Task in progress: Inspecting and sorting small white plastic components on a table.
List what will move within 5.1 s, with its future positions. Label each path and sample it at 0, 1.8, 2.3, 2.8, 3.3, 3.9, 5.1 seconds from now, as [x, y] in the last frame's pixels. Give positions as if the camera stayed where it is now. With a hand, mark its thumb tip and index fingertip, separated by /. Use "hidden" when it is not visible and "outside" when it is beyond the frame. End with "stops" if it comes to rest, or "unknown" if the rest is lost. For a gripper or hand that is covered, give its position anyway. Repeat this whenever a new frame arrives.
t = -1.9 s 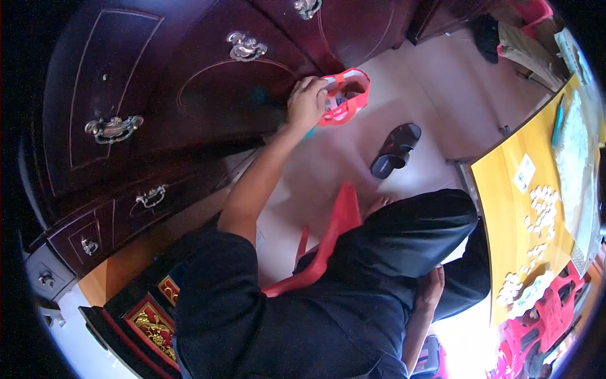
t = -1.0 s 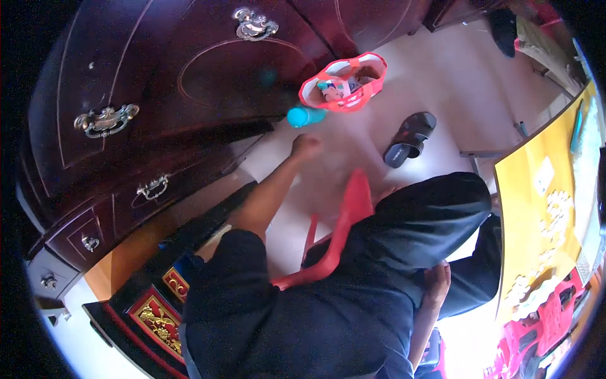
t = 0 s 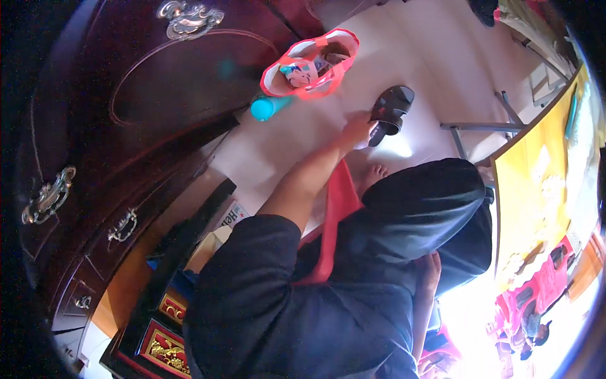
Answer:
black slide sandal: [389, 114] [357, 106] stops
left hand: [370, 132]/[378, 120] [367, 153]/[366, 151] [469, 235]/[472, 231] [524, 222]/[540, 219] [526, 215]/[542, 207] [516, 227]/[530, 220] [482, 266]/[484, 268]
right hand: [424, 251]/[423, 244] [429, 243]/[425, 241] [438, 251]/[436, 247] [431, 259]/[431, 255] [437, 256]/[437, 251] [440, 255]/[437, 253] [461, 257]/[457, 252]

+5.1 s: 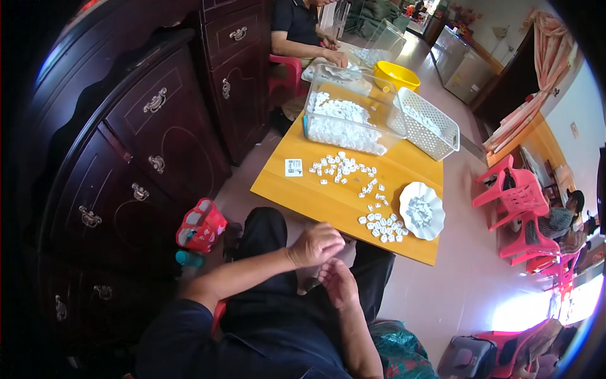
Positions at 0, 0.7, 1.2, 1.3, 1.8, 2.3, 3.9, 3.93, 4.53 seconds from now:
small metal clip: hidden hidden hidden hidden [321, 269] [326, 267] [331, 263] [331, 264] [337, 262]
left hand: [339, 246]/[339, 244] [340, 261]/[342, 259] [330, 259]/[332, 258] [329, 260]/[331, 259] [320, 263]/[320, 261] [324, 264]/[322, 262] [327, 261]/[326, 258] [327, 261]/[326, 258] [332, 229]/[333, 224]
right hand: [335, 263]/[327, 262] [344, 263]/[339, 262] [333, 264]/[330, 264] [330, 265]/[327, 266] [324, 268]/[322, 269] [331, 265]/[328, 264] [333, 264]/[331, 262] [333, 264]/[331, 262] [341, 263]/[339, 262]

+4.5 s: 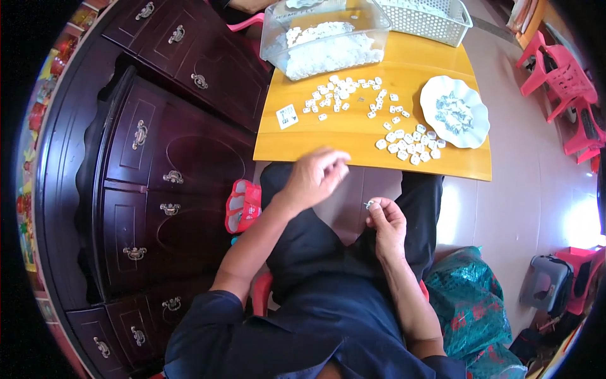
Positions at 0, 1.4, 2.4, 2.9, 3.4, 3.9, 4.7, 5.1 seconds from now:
small white plastic component: hidden [325, 99] [361, 197] [361, 198] [363, 203] [366, 204] [366, 203] [363, 181]
left hand: [345, 169]/[346, 162] [327, 106]/[328, 104] [357, 197]/[367, 192] [359, 200]/[366, 191] [361, 203]/[370, 197] [369, 211]/[370, 192] [368, 209]/[370, 199] [362, 185]/[364, 178]

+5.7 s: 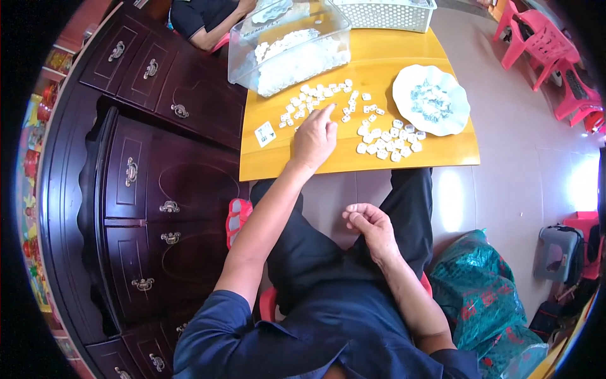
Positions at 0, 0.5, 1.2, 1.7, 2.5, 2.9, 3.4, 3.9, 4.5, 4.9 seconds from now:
small white plastic component: [323, 126] [323, 126] [323, 126] [317, 119] [334, 170] [338, 175] hidden hidden hidden hidden
left hand: [333, 123]/[335, 109] [334, 119]/[332, 113] [302, 120]/[302, 113] [321, 132]/[322, 132] [334, 172]/[336, 168] [336, 175]/[339, 170] [337, 192]/[339, 190] [347, 201]/[349, 201] stops

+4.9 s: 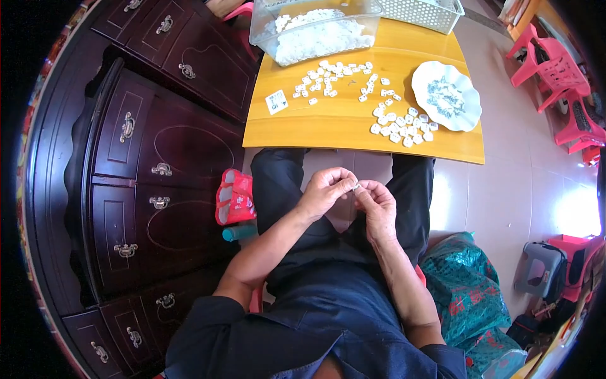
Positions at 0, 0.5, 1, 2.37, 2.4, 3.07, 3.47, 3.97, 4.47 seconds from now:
small white plastic component: hidden hidden [299, 91] [342, 168] [342, 171] [349, 182] stops
left hand: [354, 181]/[356, 184] [355, 178]/[358, 180] [302, 94]/[303, 88] [341, 164]/[346, 163] [342, 168]/[347, 167] [345, 180]/[351, 176] stops

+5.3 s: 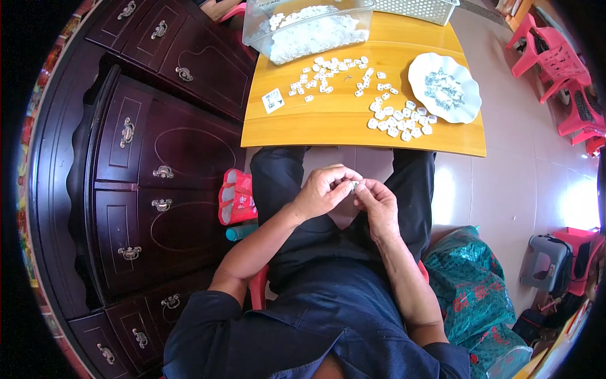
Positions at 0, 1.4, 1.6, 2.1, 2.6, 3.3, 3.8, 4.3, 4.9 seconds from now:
left hand: [350, 183]/[357, 178] [362, 190]/[362, 178] [361, 190]/[364, 175] [361, 187]/[355, 186] [362, 185]/[359, 189] [358, 192]/[359, 174] [357, 195]/[362, 177] [352, 194]/[360, 178] [346, 194]/[355, 183]
right hand: [359, 186]/[356, 184] [367, 183]/[358, 186] [366, 182]/[357, 184] [371, 179]/[362, 180] [372, 178]/[364, 180] [365, 181]/[358, 185] [362, 181]/[355, 189] [357, 187]/[352, 191] [355, 190]/[352, 196]

